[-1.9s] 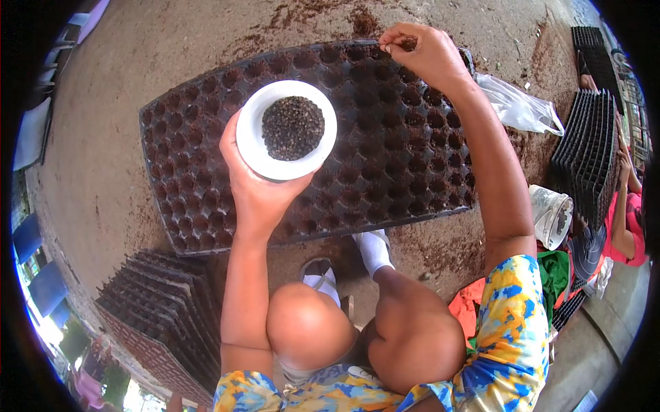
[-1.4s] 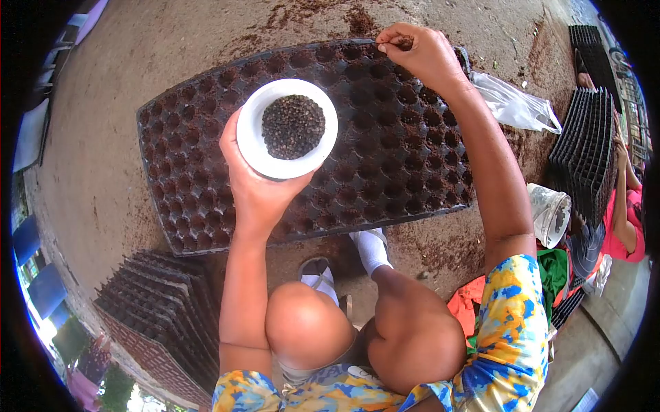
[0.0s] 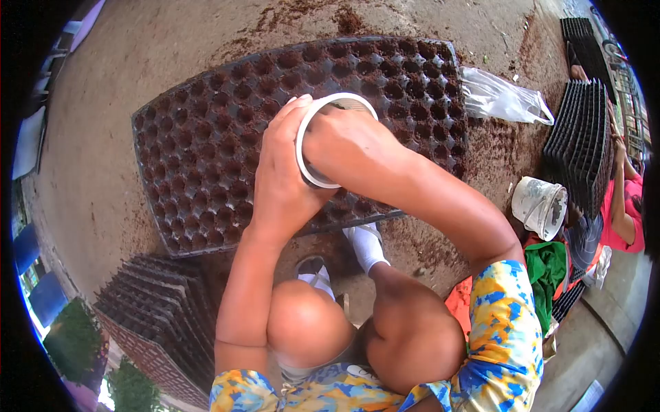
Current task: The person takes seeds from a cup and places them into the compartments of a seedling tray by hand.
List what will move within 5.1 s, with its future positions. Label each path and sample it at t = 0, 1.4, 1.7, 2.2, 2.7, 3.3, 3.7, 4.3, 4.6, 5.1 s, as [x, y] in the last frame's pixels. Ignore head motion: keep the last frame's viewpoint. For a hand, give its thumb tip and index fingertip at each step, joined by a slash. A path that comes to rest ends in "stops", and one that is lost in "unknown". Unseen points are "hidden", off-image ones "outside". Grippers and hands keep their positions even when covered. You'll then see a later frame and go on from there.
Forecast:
white plastic cup of seeds: [332, 141] [282, 130] [281, 131] [279, 133] [278, 136] [333, 157] [288, 143] stops
left hand: [341, 169]/[305, 105] [308, 163]/[239, 105] [307, 165]/[239, 107] [302, 163]/[237, 110] [306, 169]/[236, 112] [338, 187]/[312, 118] [306, 174]/[248, 111] [307, 174]/[249, 113] unknown
right hand: [321, 152]/[315, 140] [375, 86]/[379, 80] [372, 83]/[380, 80] [375, 109]/[376, 102] [385, 114]/[377, 103] [334, 163]/[324, 153] [389, 134]/[379, 126] [391, 143]/[381, 130] [390, 143]/[381, 132] [392, 138]/[377, 127]

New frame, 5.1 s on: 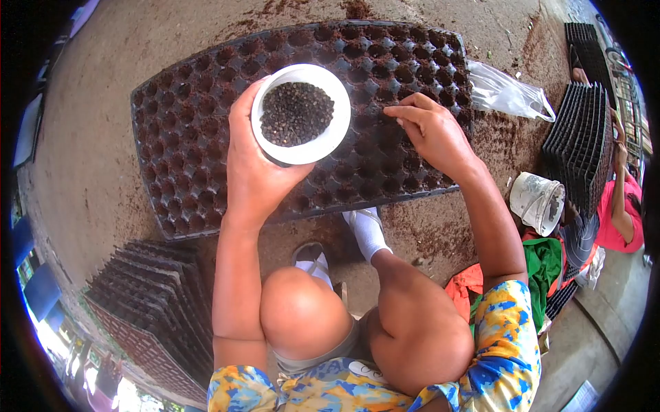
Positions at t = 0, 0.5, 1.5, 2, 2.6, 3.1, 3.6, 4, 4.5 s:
white plastic cup of seeds: [301, 114] [303, 112] [309, 113] [362, 138] [338, 123] [334, 121] [329, 119] stops
left hand: [317, 148]/[264, 81] [320, 147]/[269, 79] [323, 150]/[270, 80] [366, 173]/[346, 96] [345, 157]/[309, 84] unknown
right hand: [403, 120]/[388, 109] [398, 145]/[388, 134] [399, 168]/[396, 156] [371, 152]/[362, 137] [401, 158]/[394, 151] [402, 169]/[398, 159] [400, 175]/[395, 164] [400, 191]/[394, 180] [387, 199]/[384, 190]

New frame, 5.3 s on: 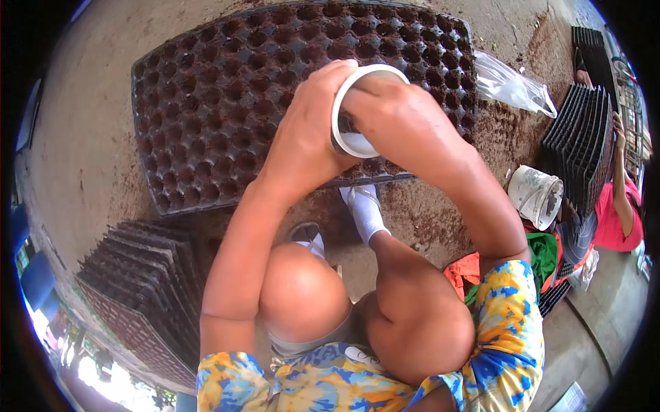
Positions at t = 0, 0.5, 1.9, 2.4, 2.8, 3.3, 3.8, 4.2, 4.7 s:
white plastic cup of seeds: [366, 111] [341, 94] [349, 101] [340, 94] [334, 88] [313, 81] [312, 81] [313, 81] [305, 75]
left hand: [367, 141]/[354, 66] [344, 126]/[312, 53] [355, 131]/[329, 56] unknown
right hand: [359, 119]/[358, 110] [380, 170]/[374, 162] [368, 112]/[361, 102] [384, 141]/[374, 134] [382, 144]/[373, 137] [379, 124]/[373, 114] [378, 118]/[373, 110] [376, 113]/[369, 104] [374, 95]/[369, 85]

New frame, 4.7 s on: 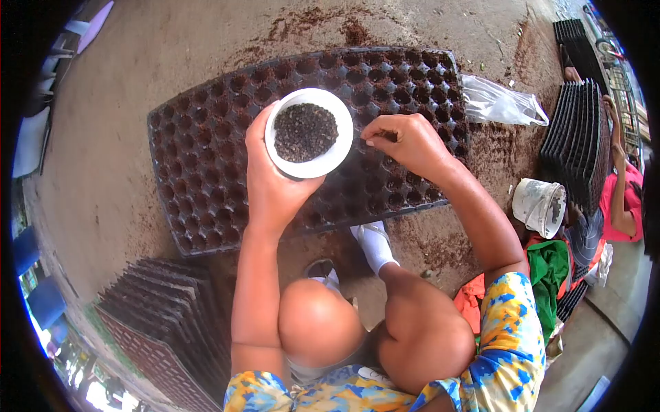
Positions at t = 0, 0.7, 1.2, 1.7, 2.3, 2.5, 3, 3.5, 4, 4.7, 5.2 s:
white plastic cup of seeds: [308, 134] [309, 134] [301, 132] [330, 139] [307, 133] [336, 137] [299, 130] [301, 131] [320, 133] [288, 128] [287, 129]
left hand: [328, 163]/[272, 107] [330, 164]/[271, 108] [324, 162]/[264, 109] [342, 164]/[301, 106] [325, 160]/[272, 107] [340, 164]/[305, 106] [319, 156]/[263, 106] [317, 157]/[262, 106] [330, 157]/[287, 103] [314, 156]/[248, 108] [314, 156]/[247, 108]
right hand: [371, 142]/[366, 133] [373, 126]/[366, 119] [373, 133]/[369, 122] [332, 147]/[325, 142] [371, 116]/[362, 105] [337, 144]/[323, 135] [368, 116]/[361, 108] [374, 122]/[361, 115] [342, 132]/[333, 122] [361, 74]/[350, 64] [363, 73]/[352, 63]

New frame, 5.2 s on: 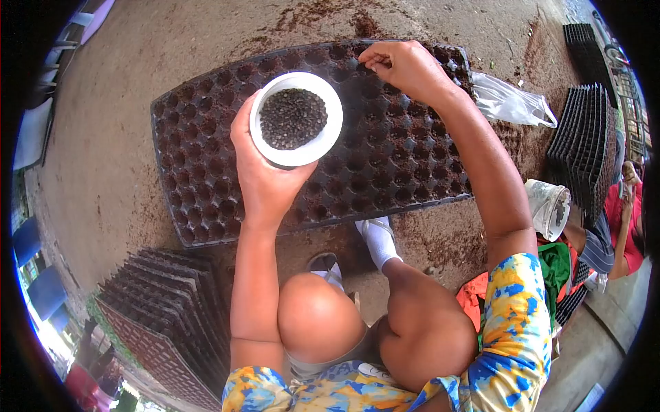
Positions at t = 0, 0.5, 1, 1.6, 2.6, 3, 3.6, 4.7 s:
right hand: [374, 65]/[363, 54] [362, 41]/[356, 32] [363, 51]/[355, 34] [341, 44]/[336, 27] [339, 43]/[338, 37] [340, 43]/[339, 36] [344, 67]/[336, 60] [343, 95]/[341, 85]

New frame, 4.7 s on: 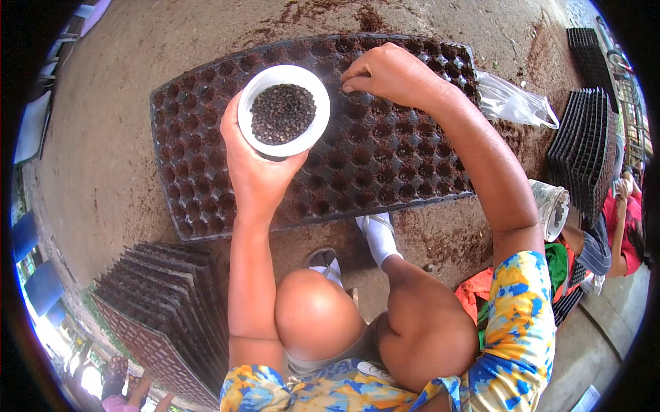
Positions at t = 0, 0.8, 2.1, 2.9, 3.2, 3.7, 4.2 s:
white plastic cup of seeds: hidden [309, 115] [278, 111] [286, 111] stops
right hand: [349, 88]/[347, 78] [346, 131]/[336, 125] [368, 109]/[360, 103] [363, 133]/[355, 127] [363, 131]/[355, 123] [366, 130]/[357, 121] [371, 145]/[350, 122]

